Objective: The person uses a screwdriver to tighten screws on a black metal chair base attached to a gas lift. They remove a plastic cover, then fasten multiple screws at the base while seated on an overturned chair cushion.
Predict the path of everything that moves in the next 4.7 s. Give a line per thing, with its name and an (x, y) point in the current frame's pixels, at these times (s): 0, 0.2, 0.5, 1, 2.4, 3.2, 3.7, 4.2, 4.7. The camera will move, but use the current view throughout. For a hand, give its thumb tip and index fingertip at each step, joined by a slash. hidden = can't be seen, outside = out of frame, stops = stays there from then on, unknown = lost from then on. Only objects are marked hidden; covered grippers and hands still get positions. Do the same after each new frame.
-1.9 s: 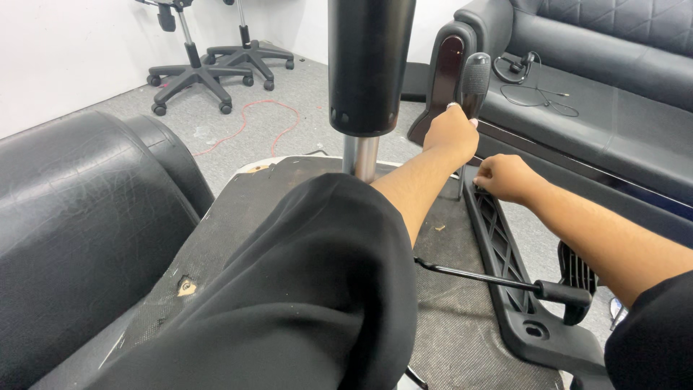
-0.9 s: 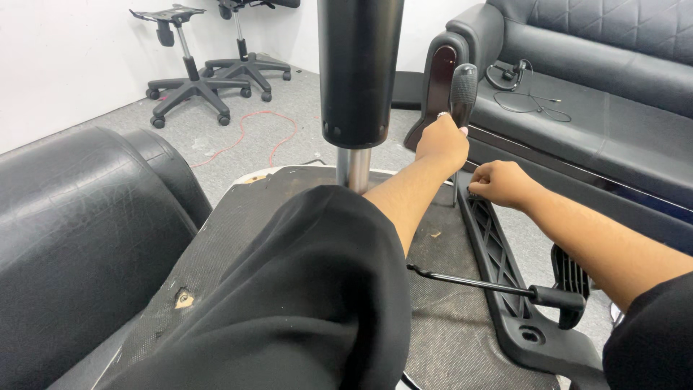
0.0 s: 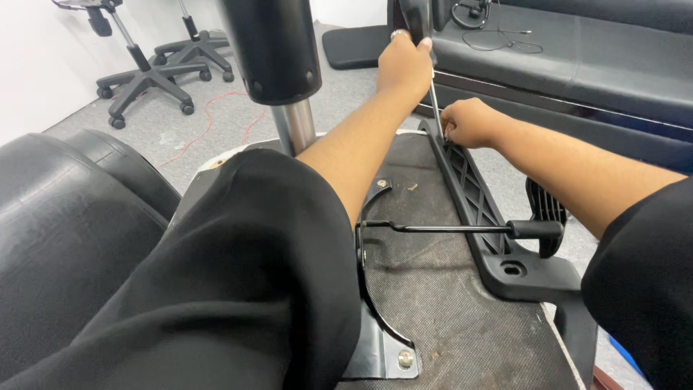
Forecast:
black-handled screwdriver: (420, 29) (421, 31) (427, 55) (425, 55) (418, 80) (417, 64) (424, 84) stops
left hand: (426, 39)/(410, 40) (424, 36)/(411, 36) (420, 31)/(422, 49) (420, 40)/(419, 55) (406, 59)/(403, 66) (421, 76)/(407, 72) (422, 100)/(414, 99) stops

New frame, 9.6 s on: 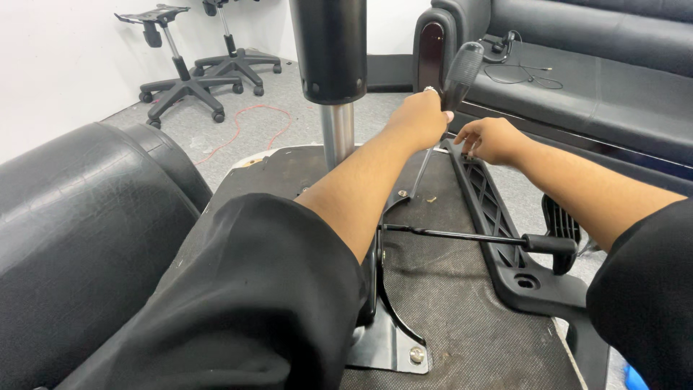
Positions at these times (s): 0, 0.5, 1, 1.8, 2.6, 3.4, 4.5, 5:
black-handled screwdriver: (449, 101) (441, 94) (438, 95) (436, 95) (437, 97) (435, 94) (428, 93) (429, 94)
left hand: (449, 115)/(434, 107) (443, 107)/(429, 105) (439, 107)/(423, 102) (437, 109)/(422, 104) (439, 109)/(424, 105) (438, 107)/(421, 103) (432, 105)/(421, 103) (432, 107)/(421, 105)
right hand: (476, 152)/(457, 144) (467, 156)/(462, 151) (465, 157)/(472, 151) (468, 157)/(469, 150) (478, 136)/(474, 138) (492, 146)/(507, 152) (544, 201)/(551, 207) (552, 301)/(545, 283)

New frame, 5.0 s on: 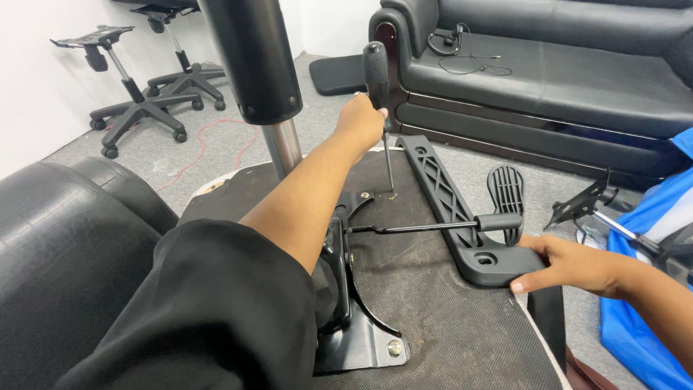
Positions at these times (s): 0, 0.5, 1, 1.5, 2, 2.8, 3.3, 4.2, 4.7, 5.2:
black-handled screwdriver: (380, 100) (378, 98) (380, 103) (379, 111) (377, 114) (375, 116) (377, 110) (408, 98) (400, 118) (278, 187)
black plastic armrest: (479, 248) (484, 231) (490, 221) (480, 238) (518, 319) (514, 312) (521, 302) (521, 302) hidden hidden
small metal bolt: hidden hidden hidden hidden hidden hidden (520, 175) (438, 142) (412, 153) (290, 201)
left hand: (384, 111)/(374, 110) (382, 109)/(371, 109) (384, 113)/(377, 113) (383, 119)/(373, 123) (381, 123)/(373, 127) (379, 122)/(374, 126) (381, 117)/(379, 123) (412, 104)/(403, 101) (397, 131)/(394, 113) (270, 202)/(305, 198)
right hand: (510, 283)/(505, 267) (514, 258)/(498, 242) (514, 230)/(504, 224) (482, 252)/(482, 245) (485, 298)/(490, 281) (487, 277)/(490, 276) (516, 169)/(503, 163) (435, 127)/(428, 118) (416, 131)/(413, 130) (282, 213)/(293, 198)

